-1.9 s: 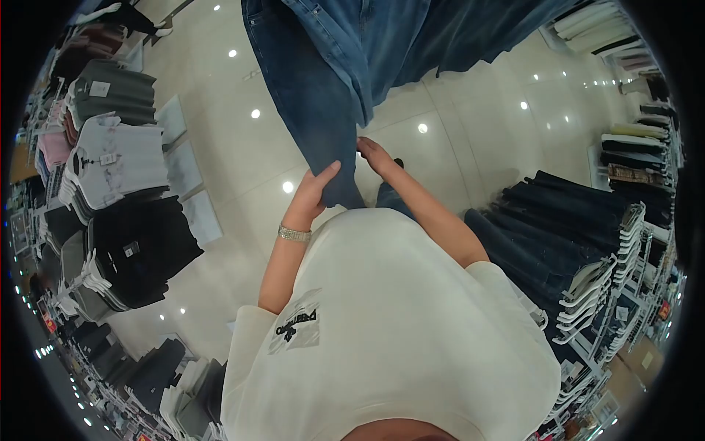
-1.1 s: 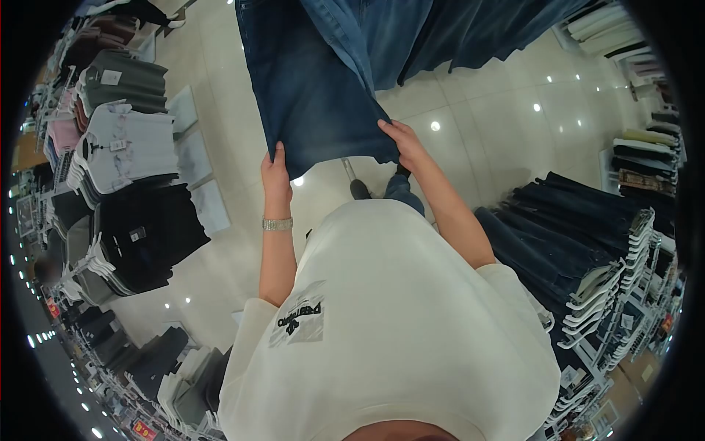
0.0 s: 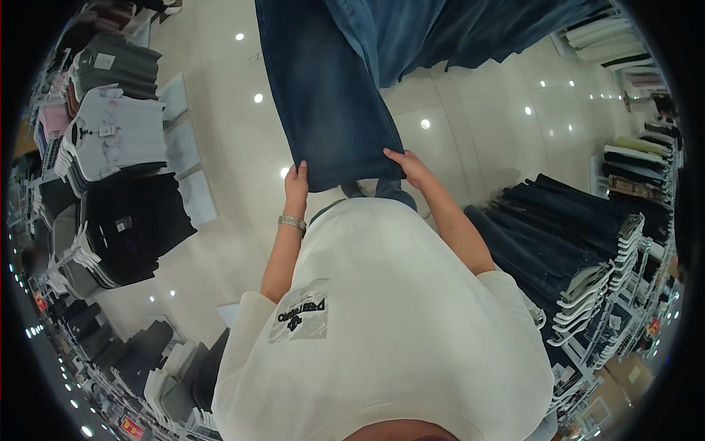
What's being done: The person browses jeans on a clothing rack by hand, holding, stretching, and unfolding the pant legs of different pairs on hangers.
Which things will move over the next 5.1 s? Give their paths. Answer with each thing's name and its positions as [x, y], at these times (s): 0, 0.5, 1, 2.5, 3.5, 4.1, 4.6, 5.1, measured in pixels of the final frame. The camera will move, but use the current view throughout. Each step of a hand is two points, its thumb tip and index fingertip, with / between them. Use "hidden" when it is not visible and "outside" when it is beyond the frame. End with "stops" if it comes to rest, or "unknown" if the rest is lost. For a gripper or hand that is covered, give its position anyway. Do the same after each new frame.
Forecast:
dark blue jeans: [325, 99] [324, 100] [316, 98] [313, 96] [317, 102] [326, 104] [325, 97] [279, 93]
left hand: [304, 160]/[310, 163] [318, 173]/[325, 170] [286, 154]/[298, 149] [261, 159]/[275, 143] [288, 162]/[298, 158] [309, 174]/[318, 173] [312, 171]/[316, 181] [294, 190]/[293, 192]
right hand: [385, 150]/[382, 156] [382, 128]/[375, 135] [371, 133]/[360, 136] [385, 129]/[368, 128] [369, 136]/[362, 137] [378, 149]/[374, 149] [390, 160]/[389, 167] [434, 145]/[429, 150]

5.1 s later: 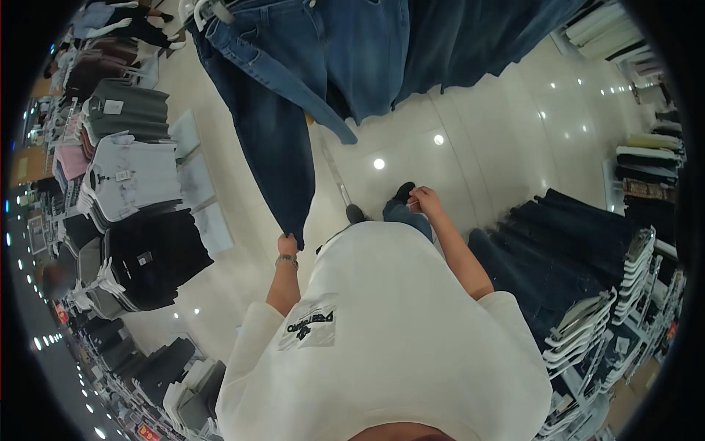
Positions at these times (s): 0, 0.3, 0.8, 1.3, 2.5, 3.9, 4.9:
light blue jeans: [325, 55] [325, 55] [325, 55] [321, 64] [289, 81] [334, 68] [332, 74]
left hand: [290, 233]/[291, 234] [307, 235]/[307, 235] [285, 104]/[274, 98] [256, 76]/[253, 74] [264, 109]/[260, 113] [275, 79]/[272, 82] [296, 112]/[291, 113]
right hand: [413, 188]/[410, 193] [422, 151]/[418, 156] [412, 30]/[414, 26] [385, 48]/[386, 51] [376, 47]/[372, 47] [408, 54]/[409, 56] [405, 26]/[410, 13]

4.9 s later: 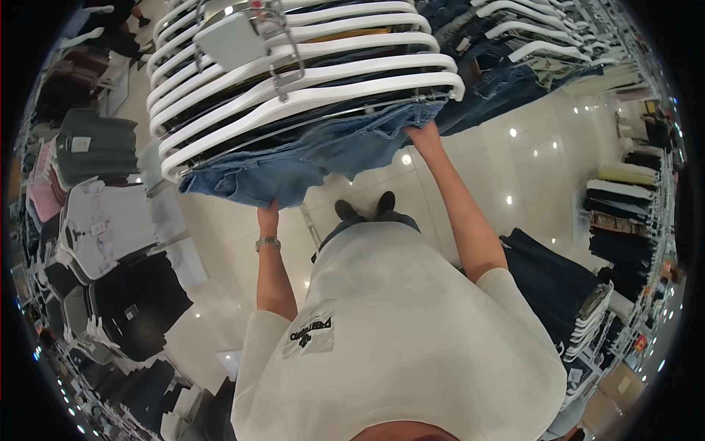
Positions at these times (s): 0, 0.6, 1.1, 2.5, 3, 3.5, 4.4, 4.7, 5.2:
light blue jeans: [314, 157] [299, 164] [289, 168] stops
blue jeans with patterned waistband: [501, 90] [501, 90] [501, 90] [516, 138] [502, 140] [504, 144] [503, 140] [496, 141] [497, 135]
dark jeans with brown tag: hidden hidden hidden [477, 126] [468, 137] [471, 143] [486, 126] [480, 127] [480, 125]
black jeans: hidden hidden hidden [506, 59] [506, 59] [488, 71] [472, 112] stops
gray washed jeans: hidden hidden hidden [454, 43] [454, 43] [454, 43] [454, 43] [454, 43] [467, 57]
left hand: [276, 197]/[269, 194] [329, 211]/[325, 209] [444, 136]/[434, 117] [484, 157]/[484, 150] [447, 101]/[445, 86] [440, 85]/[427, 69] [485, 165]/[484, 152] [476, 169]/[481, 155] [451, 92]/[439, 73]
right hand: [402, 124]/[409, 104] [384, 163]/[390, 154] [441, 146]/[437, 139] [467, 158]/[472, 145] [482, 162]/[480, 167] [486, 168]/[486, 173] [467, 164]/[469, 151] [462, 169]/[464, 160] [466, 164]/[468, 163]

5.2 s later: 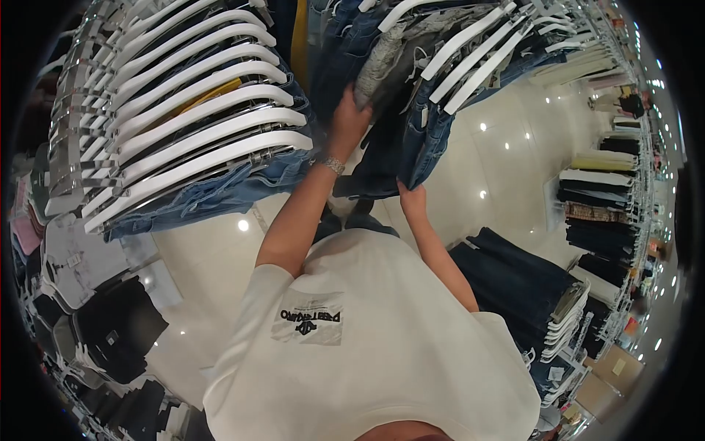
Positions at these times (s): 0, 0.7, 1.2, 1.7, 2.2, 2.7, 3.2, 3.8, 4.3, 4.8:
blue jeans with patterned waistband: [435, 143] [431, 142] [421, 105] [402, 90] [417, 95] [402, 86] [394, 94] [444, 88] stops
gray washed jeans: [380, 64] [399, 99] [352, 100] hidden hidden hidden hidden hidden hidden hidden
blue jeans with front seams: hidden hidden hidden [475, 77] [475, 77] [475, 77] [475, 77] [475, 77] [464, 66] [462, 79]
left hand: [368, 105]/[355, 86] [395, 148]/[394, 140] [352, 144]/[352, 134] [367, 146]/[364, 136] [379, 136]/[369, 131] [358, 121]/[345, 114] [351, 97]/[337, 99] [466, 122]/[460, 113] [498, 84]/[487, 82] [495, 125]/[486, 126]
right hand: [399, 180]/[404, 176] [407, 179]/[411, 176] [377, 188]/[378, 172] [503, 173]/[494, 155] [649, 227]/[648, 223] [645, 204]/[645, 195] [632, 160]/[630, 157] [517, 106]/[511, 102] [524, 69]/[517, 64] [519, 113]/[512, 113]

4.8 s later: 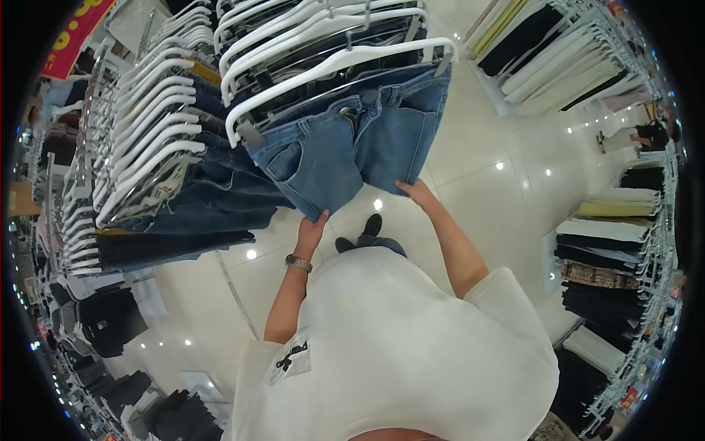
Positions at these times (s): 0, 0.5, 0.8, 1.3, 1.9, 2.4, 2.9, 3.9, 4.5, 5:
blue jeans with front seams: [355, 138] [367, 160] [359, 153] [346, 159] [351, 151] [389, 139] [396, 159] stops
left hand: [326, 211]/[324, 211] [299, 230]/[305, 233] [304, 239]/[308, 240] [332, 260]/[330, 259] [359, 265]/[348, 260] [399, 240]/[400, 237] [377, 257]/[381, 254] [407, 266]/[406, 262] [384, 258]/[389, 253] [386, 261]/[390, 255]
right hand: [397, 180]/[399, 179] [430, 203]/[428, 206] [426, 201]/[425, 205] [429, 223]/[428, 222] [433, 228]/[425, 230] [440, 229]/[428, 227] [445, 220]/[434, 220] [440, 236]/[433, 236] [444, 227]/[434, 226] [452, 228]/[434, 225]

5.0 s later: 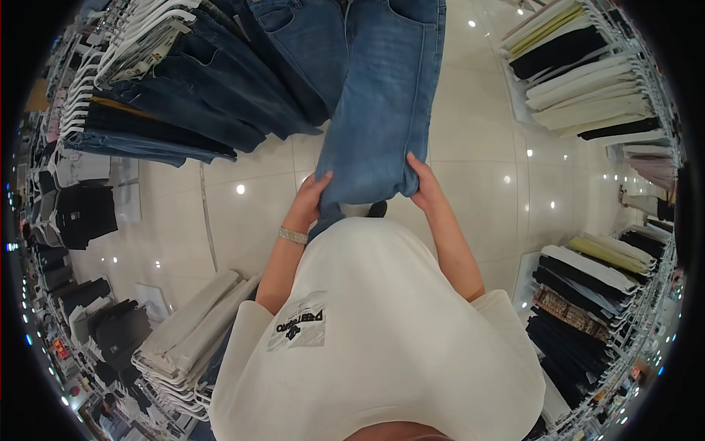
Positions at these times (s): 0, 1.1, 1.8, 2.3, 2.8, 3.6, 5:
left hand: [330, 171]/[338, 171] [329, 157]/[340, 160] [338, 160]/[347, 160] [323, 149]/[338, 146] [333, 152]/[345, 144] [325, 141]/[336, 142] [325, 145]/[331, 143]
right hand: [409, 154]/[394, 152] [418, 148]/[406, 147] [428, 154]/[411, 150] [412, 164]/[402, 162] [426, 151]/[409, 150] [430, 142]/[411, 139] [429, 142]/[419, 137]

